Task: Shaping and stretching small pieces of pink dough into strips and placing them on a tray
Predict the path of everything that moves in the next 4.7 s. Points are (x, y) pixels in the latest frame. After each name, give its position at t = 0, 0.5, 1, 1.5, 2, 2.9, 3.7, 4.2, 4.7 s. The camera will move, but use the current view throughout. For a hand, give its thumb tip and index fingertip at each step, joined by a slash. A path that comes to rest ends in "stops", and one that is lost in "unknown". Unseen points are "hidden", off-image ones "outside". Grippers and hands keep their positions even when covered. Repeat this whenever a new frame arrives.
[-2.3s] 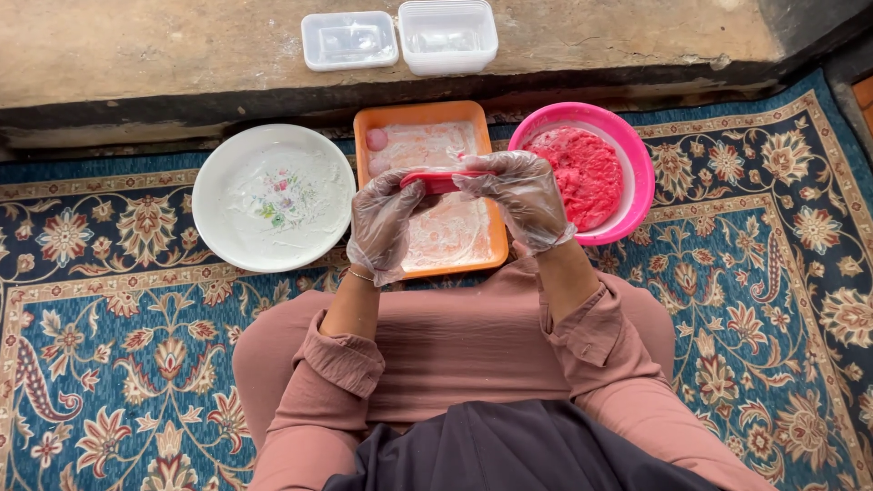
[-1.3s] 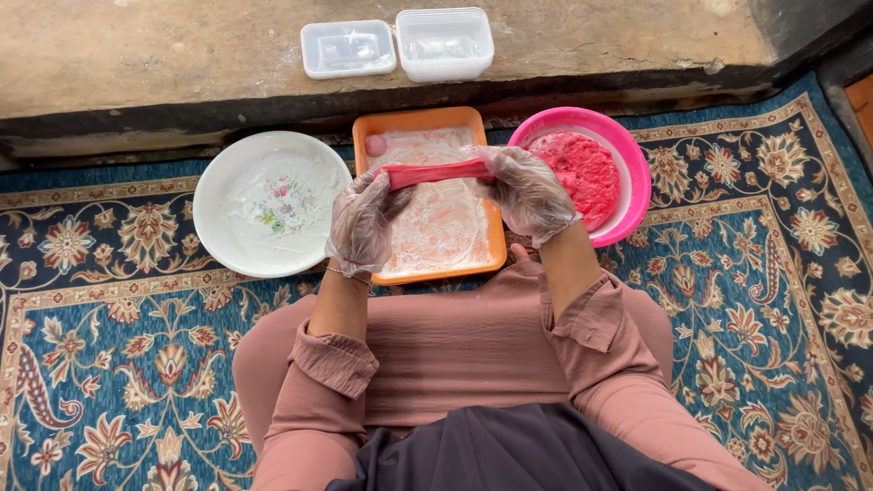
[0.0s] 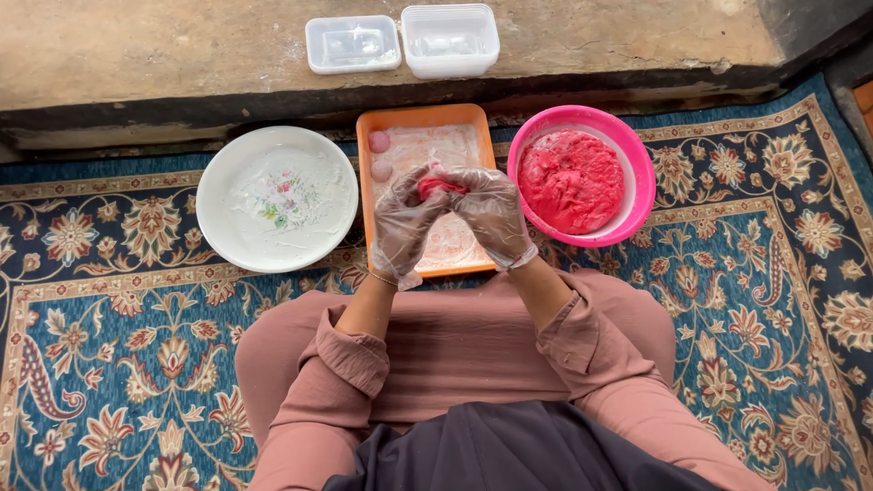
small piece of pink dough: (435, 187) (432, 186) (432, 179) (435, 162) (426, 173) (440, 195) (442, 189) (437, 153) (414, 166)
left hand: (444, 190)/(432, 165) (421, 182)/(418, 175) (403, 168)/(407, 170) (378, 165)/(385, 161) (445, 196)/(421, 169) (440, 194)/(432, 179) (409, 187)/(407, 173) (414, 176)/(413, 161) (415, 185)/(409, 164)
right hand: (446, 194)/(442, 160) (473, 184)/(467, 175) (477, 175)/(480, 166) (505, 130)/(479, 145) (478, 172)/(429, 166) (448, 203)/(452, 181) (487, 185)/(491, 173) (471, 159)/(464, 141) (455, 177)/(436, 154)

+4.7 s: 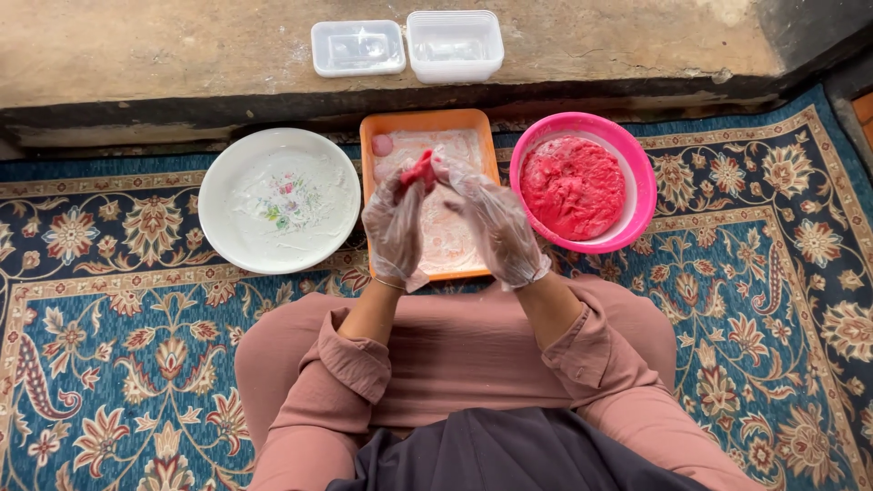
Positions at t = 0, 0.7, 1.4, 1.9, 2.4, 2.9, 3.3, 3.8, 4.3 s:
small piece of pink dough: (420, 169) (441, 196) (442, 187) (443, 173) (433, 164) (437, 177) stops
left hand: (420, 188)/(415, 167) (442, 203)/(429, 188) (418, 187)/(409, 177) (394, 169)/(397, 169) (452, 204)/(447, 191) (433, 187)/(419, 151) (441, 189)/(433, 180) (416, 181)/(413, 173) (399, 174)/(403, 174)
right hand: (462, 181)/(442, 158) (469, 204)/(456, 187) (487, 189)/(486, 178) (492, 163)/(490, 160) (451, 188)/(425, 173) (455, 182)/(468, 134) (455, 201)/(442, 184) (463, 184)/(468, 160) (478, 175)/(473, 152)

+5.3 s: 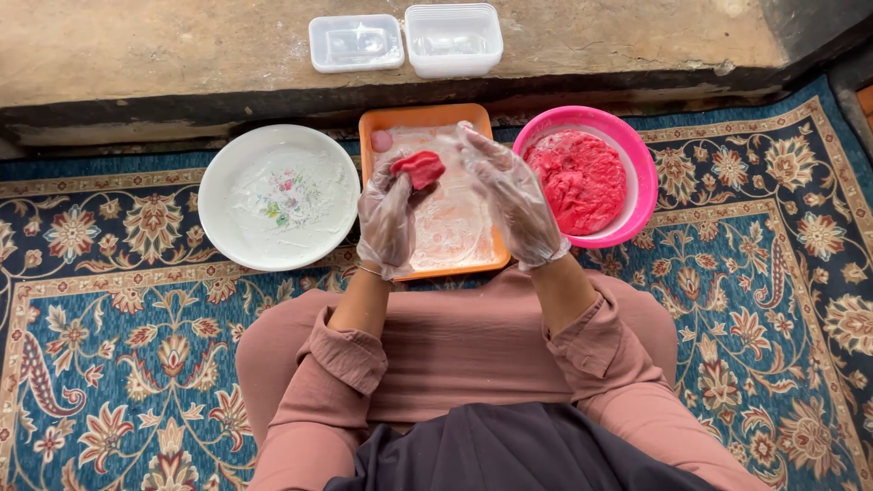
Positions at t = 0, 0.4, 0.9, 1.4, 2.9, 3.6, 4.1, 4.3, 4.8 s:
small piece of pink dough: (420, 168) (436, 184) (436, 181) (433, 174) (420, 174) (435, 187) (432, 185) (432, 181) (433, 172)
left hand: (411, 170)/(414, 156) (454, 189)/(439, 166) (428, 175)/(425, 171) (404, 164)/(406, 163) (417, 178)/(419, 163) (443, 184)/(433, 181) (426, 177)/(420, 178) (411, 173)/(410, 175) (422, 176)/(428, 166)
right hand: (472, 161)/(464, 129) (462, 184)/(453, 158) (453, 182)/(462, 165) (495, 210)/(484, 155) (471, 163)/(463, 138) (437, 189)/(446, 169) (462, 179)/(467, 166) (473, 173)/(476, 162) (457, 167)/(448, 167)

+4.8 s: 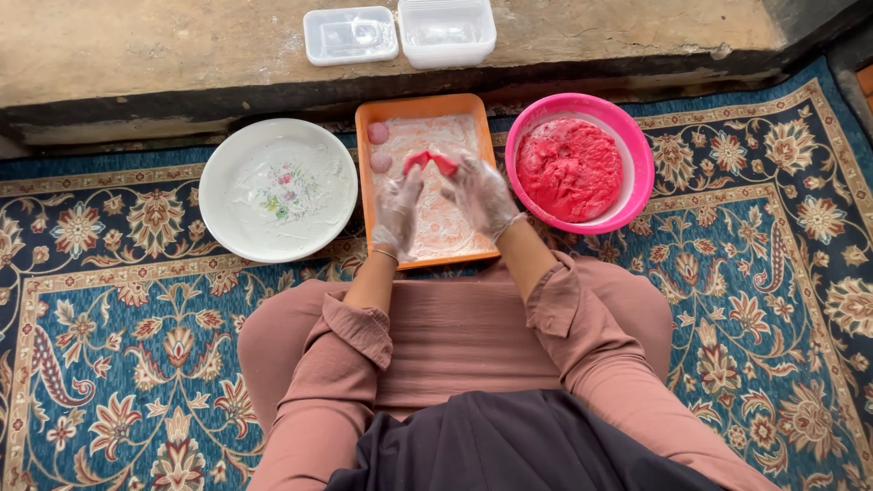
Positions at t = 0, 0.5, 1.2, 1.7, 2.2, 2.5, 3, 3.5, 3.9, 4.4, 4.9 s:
left hand: (419, 164)/(425, 155) (424, 172)/(415, 161) (422, 165)/(418, 161) (402, 160)/(407, 166) (381, 155)/(387, 159) (413, 160)/(417, 153) (420, 163)/(418, 153) (432, 169)/(433, 161) (411, 161)/(418, 159) (390, 157)/(404, 164) (433, 176)/(423, 148)
right hand: (453, 156)/(445, 156) (464, 139)/(430, 143) (439, 175)/(447, 159) (462, 159)/(471, 147) (475, 136)/(474, 134) (476, 136)/(464, 128) (469, 143)/(452, 125) (434, 186)/(441, 166) (458, 171)/(465, 155) (481, 149)/(482, 138) (424, 180)/(424, 151)

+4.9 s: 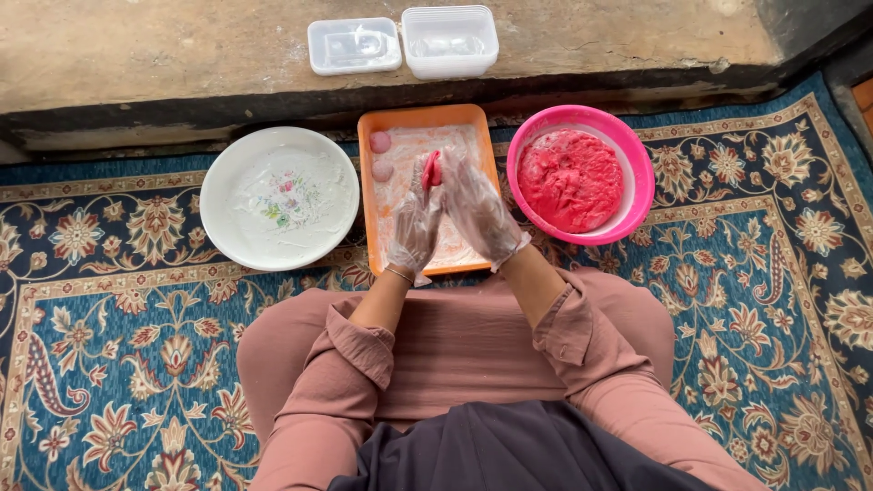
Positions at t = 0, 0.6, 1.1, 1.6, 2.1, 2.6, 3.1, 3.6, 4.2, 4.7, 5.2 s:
small piece of pink dough: (431, 169) (436, 177) (425, 184) (431, 176) (429, 166) (424, 167) (430, 179) (436, 189) (443, 188) (439, 181) (434, 169)
left hand: (436, 185)/(425, 157) (432, 197)/(434, 167) (429, 184)/(425, 176) (419, 168)/(421, 174) (374, 161)/(380, 171) (438, 189)/(426, 167) (421, 185)/(426, 171) (427, 187)/(431, 178) (443, 191)/(433, 190) (418, 185)/(409, 170) (394, 170)/(389, 160)
right hand: (426, 189)/(426, 160) (431, 179)/(439, 146) (437, 196)/(441, 181) (462, 178)/(469, 166) (477, 152)/(478, 152) (460, 159)/(425, 163) (441, 185)/(450, 142) (441, 192)/(438, 176) (467, 193)/(462, 189) (468, 181)/(476, 171) (478, 163)/(483, 150)

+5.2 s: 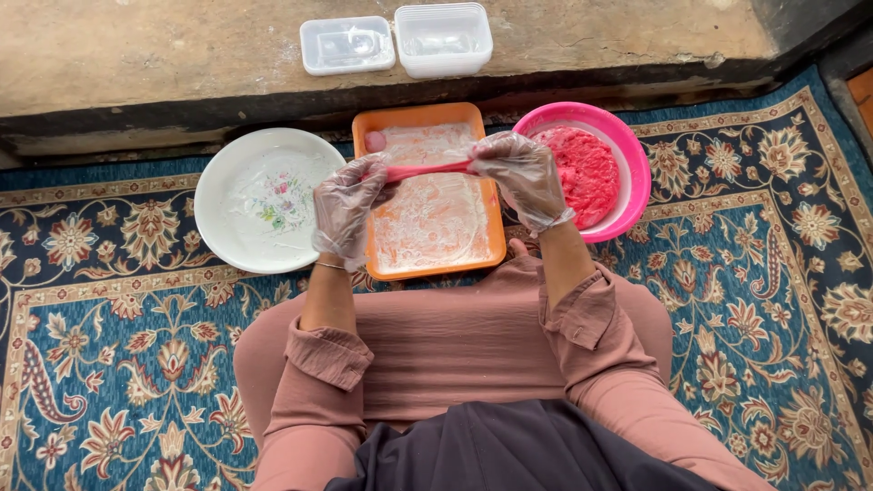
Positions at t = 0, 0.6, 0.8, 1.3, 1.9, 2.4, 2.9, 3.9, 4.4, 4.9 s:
small piece of pink dough: (428, 169) (410, 169) (405, 171) (432, 182) (428, 179) (427, 170) (427, 164) (429, 186) stops
left hand: (389, 170)/(384, 160) (423, 179)/(403, 158) (408, 171)/(397, 154) (428, 183)/(426, 161) (405, 176)/(411, 170) (384, 165)/(395, 162) (440, 182)/(425, 147) (428, 180)/(422, 180) (427, 194)/(415, 182) (406, 192)/(400, 179)
right hand: (473, 162)/(478, 149) (432, 170)/(438, 143) (438, 165)/(452, 127) (438, 190)/(437, 168) (458, 177)/(464, 159) (470, 158)/(469, 150) (458, 154)/(438, 151) (427, 197)/(423, 180) (442, 196)/(442, 182) (462, 184)/(464, 174)

